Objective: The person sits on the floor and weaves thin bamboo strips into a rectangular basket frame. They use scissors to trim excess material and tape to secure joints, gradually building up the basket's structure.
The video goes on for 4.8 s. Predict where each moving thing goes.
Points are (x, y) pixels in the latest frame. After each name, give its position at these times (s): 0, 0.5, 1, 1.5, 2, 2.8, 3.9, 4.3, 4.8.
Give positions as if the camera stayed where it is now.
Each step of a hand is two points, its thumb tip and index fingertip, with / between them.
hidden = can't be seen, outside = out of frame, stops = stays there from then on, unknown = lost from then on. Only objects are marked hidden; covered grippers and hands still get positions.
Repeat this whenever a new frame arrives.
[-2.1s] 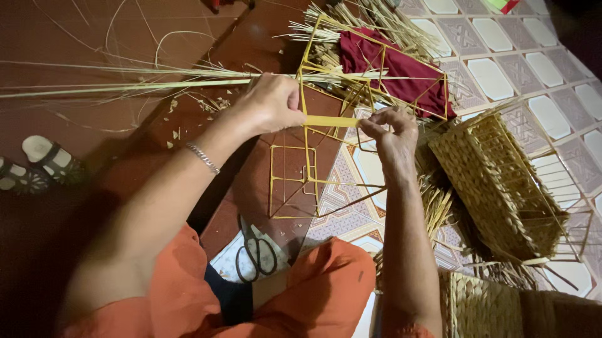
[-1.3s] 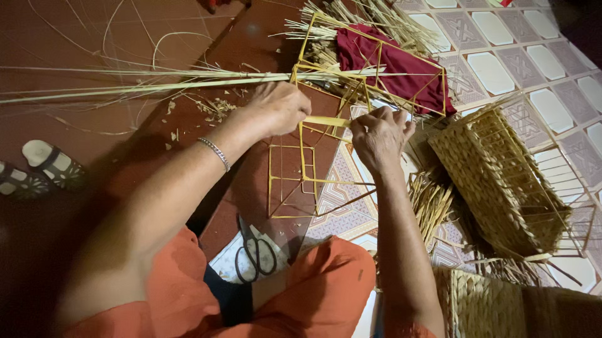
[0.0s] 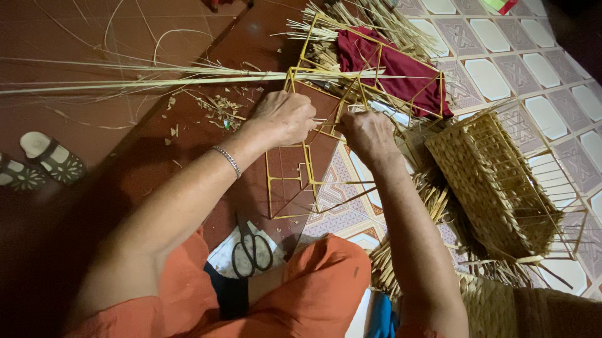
yellow wire basket frame: (320, 144) (324, 139) (325, 141) (329, 139) (336, 135) (345, 129) (343, 122) (342, 119) (340, 116)
roll of yellow tape: hidden (284, 142) (290, 142) (292, 135) (293, 136) (302, 126) stops
black scissors: (250, 246) (250, 246) (250, 246) (250, 246) (259, 237) (275, 229) (345, 146) (341, 138) (336, 135)
left hand: (309, 122)/(302, 125) (311, 119)/(308, 118) (319, 120)/(307, 124) (305, 115)/(309, 93) (311, 119)/(307, 117) (322, 108)/(322, 106) (320, 108)/(318, 106) (322, 104)/(319, 103) (319, 103)/(319, 98)
right hand: (336, 124)/(349, 126) (336, 123)/(345, 115) (341, 127)/(347, 123) (370, 160)/(374, 157) (270, 250)/(272, 241) (269, 243)/(276, 230) (335, 172)/(349, 133) (336, 170)/(349, 134) (332, 155)/(349, 123)

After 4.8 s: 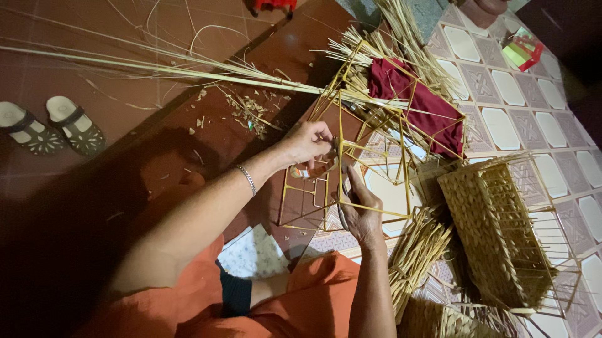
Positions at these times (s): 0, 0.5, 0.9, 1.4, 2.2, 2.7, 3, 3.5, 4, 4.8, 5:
yellow wire basket frame: (346, 161) (344, 159) (345, 159) (346, 162) (346, 170) (346, 171) (347, 172) (345, 174) (344, 172) stops
roll of yellow tape: (312, 164) (310, 167) (304, 173) (307, 166) (309, 183) (292, 172) (309, 174) hidden hidden hidden hidden
black scissors: (342, 183) (342, 176) (341, 178) (344, 246) (245, 241) (257, 244) (263, 249) stops
left hand: (330, 147)/(330, 142) (326, 147)/(328, 143) (321, 163)/(319, 160) (328, 141)/(328, 143) (331, 155)/(329, 157) (319, 165)/(316, 161) (330, 170)/(326, 167) (327, 175)/(323, 174) (316, 173)/(318, 173) stops
right hand: (334, 194)/(353, 168) (331, 185)/(349, 159) (334, 182)/(349, 160) (336, 261)/(349, 242) (239, 253)/(243, 240) (247, 259)/(259, 254) (266, 263)/(273, 261) (364, 207)/(361, 207) (338, 167)/(342, 165) (361, 161)/(366, 155) (360, 159)/(365, 150)

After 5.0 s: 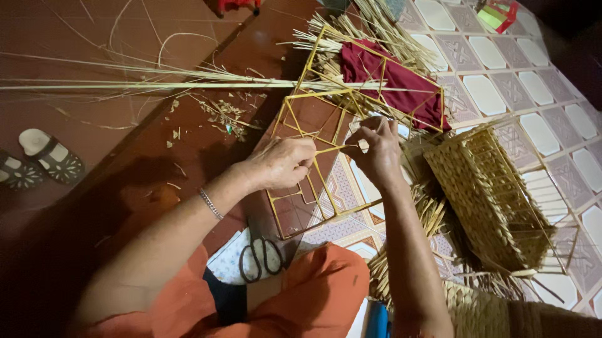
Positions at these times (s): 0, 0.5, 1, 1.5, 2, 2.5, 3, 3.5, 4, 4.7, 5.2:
yellow wire basket frame: (327, 164) (326, 155) (314, 151) (311, 153) (297, 153) (298, 160) (296, 161) (300, 155) stops
roll of yellow tape: hidden hidden (257, 153) (252, 176) (248, 199) (255, 165) (247, 145) (259, 174) (273, 195) (265, 188) (250, 153)
left hand: (305, 166)/(302, 167) (295, 147)/(292, 147) (264, 153)/(257, 155) (263, 235)/(261, 233) (267, 183)/(263, 185) (263, 130)/(262, 129) (255, 113)/(252, 115) (273, 146)/(275, 150) (288, 200)/(290, 196) (260, 211)/(257, 194) (269, 146)/(264, 139)
right hand: (347, 148)/(351, 138) (403, 176)/(392, 162) (376, 191)/(363, 205) (340, 217)/(332, 208) (316, 220)/(311, 223) (326, 223)/(324, 211) (340, 197)/(331, 194) (337, 191)/(350, 181) (297, 200)/(300, 195) (315, 181)/(312, 183) (341, 150)/(342, 152)

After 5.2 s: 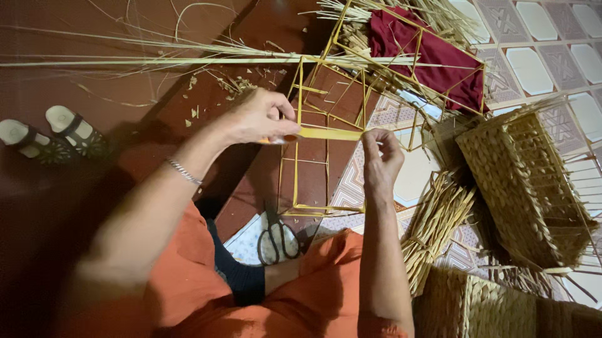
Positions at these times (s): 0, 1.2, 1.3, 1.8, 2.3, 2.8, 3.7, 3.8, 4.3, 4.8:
yellow wire basket frame: (325, 136) (321, 144) (321, 144) (322, 141) (324, 142) (329, 147) (315, 131) (314, 130) (297, 128) (300, 124)
roll of yellow tape: (275, 138) hidden hidden (257, 124) hidden hidden (274, 131) stops
left hand: (293, 130)/(288, 123) (295, 133)/(292, 134) (297, 142)/(291, 136) (292, 127)/(291, 128) (306, 129)/(302, 133) (304, 132)/(298, 139) (315, 222)/(317, 217) (320, 222)/(327, 213) (319, 207)/(319, 212) (284, 226)/(297, 217)
right hand: (366, 135)/(367, 138) (359, 141)/(357, 136) (355, 140)/(355, 135) (354, 137)/(359, 137) (317, 134)/(320, 135) (354, 148)/(359, 144) (356, 215)/(334, 201) (358, 213)/(328, 201) (343, 201)/(318, 199) (342, 196)/(321, 194)

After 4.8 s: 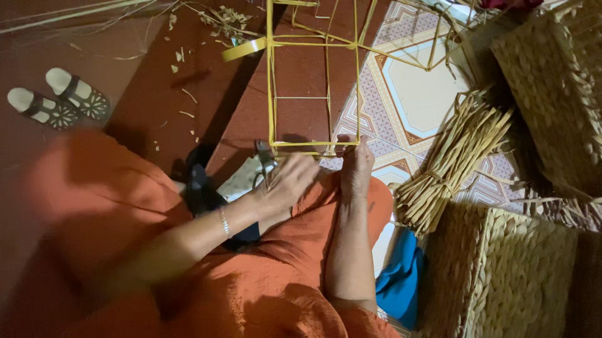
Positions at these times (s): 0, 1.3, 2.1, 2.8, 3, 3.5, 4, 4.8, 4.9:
yellow wire basket frame: (313, 61) (332, 50) (331, 58) (334, 61) (344, 58) (352, 75) (348, 77) stops
roll of yellow tape: (245, 49) (245, 49) (245, 49) (245, 49) (245, 49) (245, 49) (293, 113) (302, 115) (304, 118)
left hand: (304, 175)/(317, 165) (319, 128)/(331, 124) (350, 147)/(349, 146) (327, 70)/(328, 73) (298, 47)/(309, 45) (327, 107)/(324, 108) (330, 106)/(328, 107) (285, 15)/(282, 17) (278, 21)/(277, 38)
right hand: (366, 139)/(343, 139) (426, 108)/(396, 103) (354, 151)/(360, 148) (366, 141)/(366, 133) (353, 137)/(354, 120) (392, 135)/(396, 139) (349, 117)/(346, 107) (345, 94)/(351, 99) (344, 94)/(351, 99)

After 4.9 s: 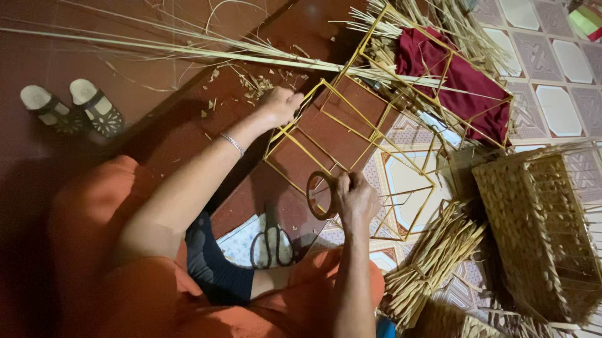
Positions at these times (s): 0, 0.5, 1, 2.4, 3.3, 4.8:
left hand: (300, 99)/(295, 110) (315, 86)/(317, 98) (309, 92)/(308, 104) (281, 102)/(284, 112) (296, 134)/(294, 140) (283, 129)/(271, 113)
right hand: (345, 173)/(349, 177) (343, 177)/(347, 183) (341, 178)/(345, 185) (346, 173)/(351, 182) (345, 188)/(350, 196) (344, 177)/(353, 189)

